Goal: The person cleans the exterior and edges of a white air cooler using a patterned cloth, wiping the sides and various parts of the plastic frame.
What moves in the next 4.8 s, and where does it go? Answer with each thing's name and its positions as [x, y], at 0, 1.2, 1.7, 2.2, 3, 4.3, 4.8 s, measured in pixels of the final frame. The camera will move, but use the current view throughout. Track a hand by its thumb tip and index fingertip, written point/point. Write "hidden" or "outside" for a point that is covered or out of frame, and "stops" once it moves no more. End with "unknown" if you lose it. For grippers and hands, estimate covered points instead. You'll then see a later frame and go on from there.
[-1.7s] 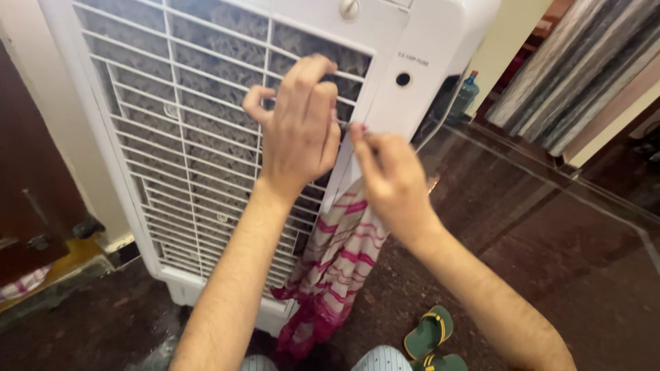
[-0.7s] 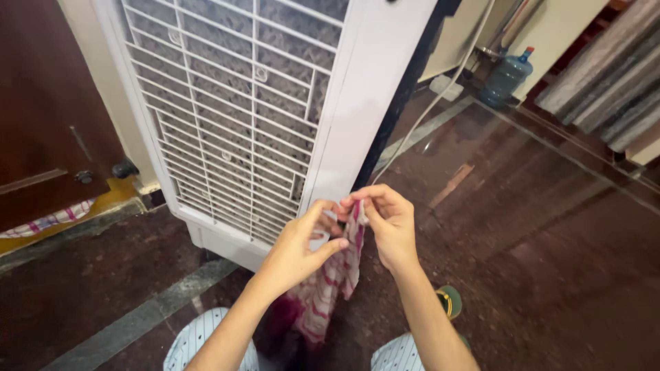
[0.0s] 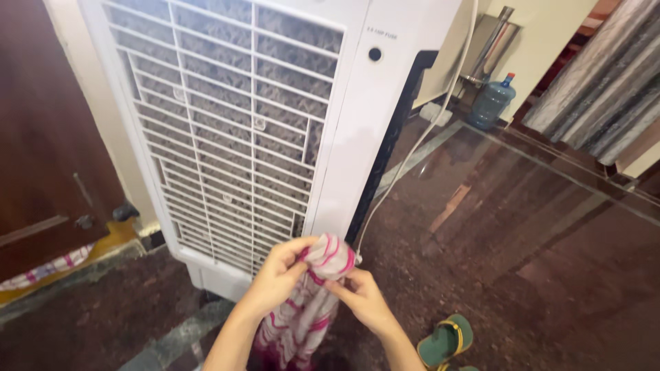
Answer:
pink and white striped cloth: [304, 301] [348, 238] [359, 215] [360, 201] [324, 281] [325, 275] [323, 264]
left hand: [305, 266]/[322, 243] [317, 118]/[301, 85] [316, 111]/[298, 92] [310, 109]/[296, 93] [305, 107]/[293, 88] [307, 114]/[293, 92] [309, 115]/[294, 93]
right hand: [330, 284]/[325, 268] [375, 142]/[365, 121] [404, 108]/[393, 91] [430, 72]/[422, 60] [352, 226]/[344, 224] [342, 219]/[336, 214] [345, 214]/[345, 207]

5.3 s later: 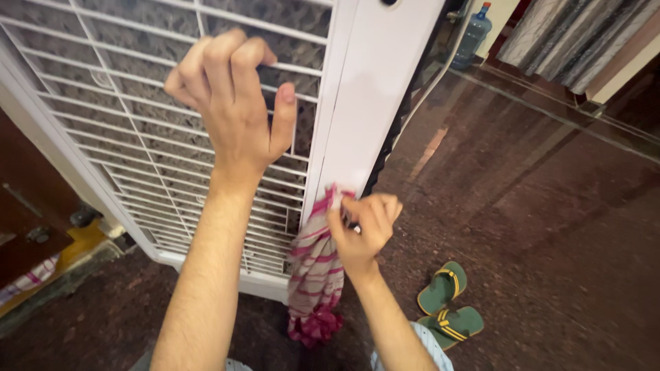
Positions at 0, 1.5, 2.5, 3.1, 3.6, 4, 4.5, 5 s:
pink and white striped cloth: [316, 268] [303, 296] [302, 284] [323, 264] [313, 295] [333, 272] [312, 312] [297, 321]
left hand: [291, 88]/[267, 58] [285, 101]/[258, 58] [331, 200]/[335, 186] [338, 187]/[344, 168] [326, 238]/[333, 224] [378, 174]/[385, 157] [330, 265]/[336, 246] [284, 296]/[299, 272]
right hand: [334, 206]/[343, 206] [334, 250]/[339, 243] [369, 265]/[370, 254] [362, 263]/[364, 249] [374, 263]/[376, 248] [377, 259]/[381, 244] [349, 275]/[356, 253] [302, 279]/[309, 270]

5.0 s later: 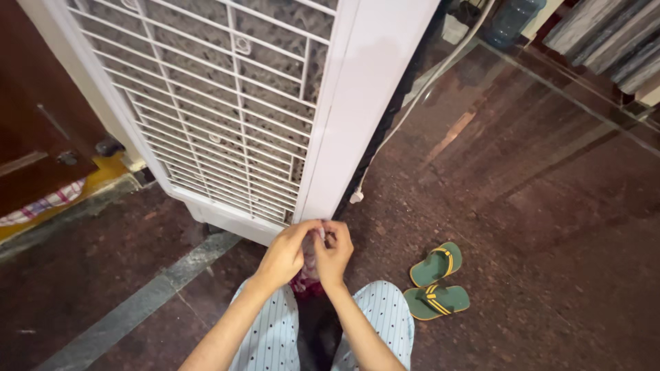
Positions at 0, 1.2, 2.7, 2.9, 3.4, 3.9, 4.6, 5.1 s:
pink and white striped cloth: [308, 266] [307, 252] [309, 250] [303, 263] [305, 261] [320, 249] [304, 256] [326, 271]
left hand: [300, 242]/[316, 223] [288, 155]/[278, 128] [288, 152]/[278, 128] [289, 153]/[279, 129] [284, 150]/[273, 126] [280, 150]/[266, 127] [274, 147]/[260, 124] [273, 134]/[255, 116]
right hand: [316, 231]/[324, 224] [320, 211]/[324, 212] [323, 219]/[324, 215] [313, 234]/[314, 230] [327, 229]/[329, 226] [343, 211]/[346, 209] [318, 227]/[318, 219] [344, 227]/[349, 226]

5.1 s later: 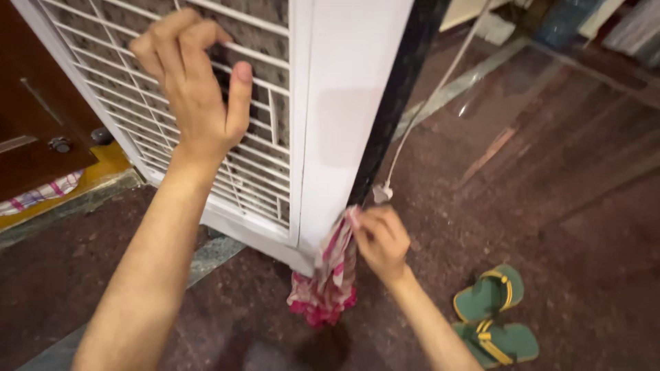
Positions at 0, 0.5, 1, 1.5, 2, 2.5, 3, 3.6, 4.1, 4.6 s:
pink and white striped cloth: [327, 275] [310, 281] [263, 237] [261, 269] [294, 273] [282, 279] [276, 284] [288, 281] [286, 276] [285, 276]
left hand: [245, 64]/[221, 38] [249, 95]/[220, 55] [220, 135]/[222, 103] [218, 133]/[214, 112] [215, 127]/[215, 112] [215, 131]/[212, 112] [217, 140]/[201, 119] [208, 130]/[196, 113] [200, 133]/[179, 109] [203, 132]/[177, 107]
right hand: [354, 217]/[360, 214] [375, 219]/[376, 215] [338, 138]/[341, 140] [293, 218]/[295, 220] [344, 238]/[344, 239] [315, 241]/[315, 238] [309, 242]/[311, 242] [319, 257]/[321, 256] [325, 251]/[324, 251] [329, 244]/[327, 247]

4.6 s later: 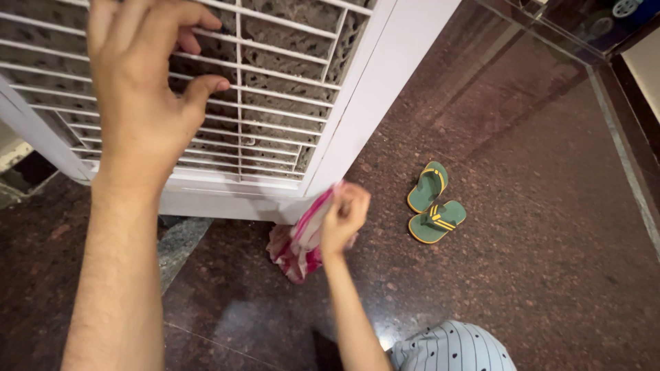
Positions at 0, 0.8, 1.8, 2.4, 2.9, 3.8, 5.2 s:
pink and white striped cloth: [301, 237] [291, 244] [295, 240] [290, 249] [289, 249] [269, 232] [242, 232]
left hand: [224, 83]/[203, 46] [225, 81]/[200, 35] [223, 82]/[212, 42] [233, 83]/[196, 34] [297, 200]/[287, 164] [245, 197]/[262, 180] [185, 136]/[210, 114]
right hand: [336, 191]/[336, 195] [311, 201]/[314, 202] [317, 200]/[321, 198] [256, 226]/[259, 223] [299, 238]/[292, 213] [334, 201]/[317, 204] [289, 235]/[291, 200]

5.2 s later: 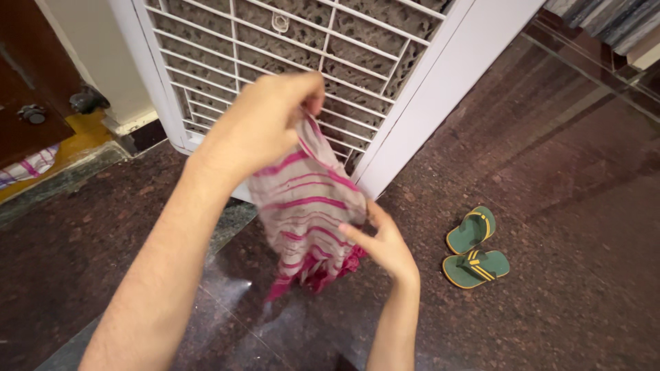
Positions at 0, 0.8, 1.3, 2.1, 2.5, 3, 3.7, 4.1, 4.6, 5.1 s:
pink and white striped cloth: [307, 211] [306, 265] [327, 250] [309, 252] [308, 253] [295, 249] [260, 235] [251, 248] [262, 250] [267, 249]
left hand: [290, 121]/[313, 107] [320, 167]/[327, 140] [332, 133]/[329, 119] [290, 136]/[286, 120] [287, 133]/[279, 117] [251, 78]/[230, 80] [132, 87]/[117, 84] [144, 97]/[132, 93] [237, 184]/[231, 181] [238, 178]/[235, 178]
right hand: [342, 227]/[348, 199] [340, 239]/[340, 230] [379, 210]/[385, 205] [350, 210]/[354, 210] [315, 212]/[318, 208] [319, 196]/[322, 194] [227, 185]/[219, 172] [212, 219]/[200, 207] [242, 270]/[231, 261] [264, 288]/[257, 281]

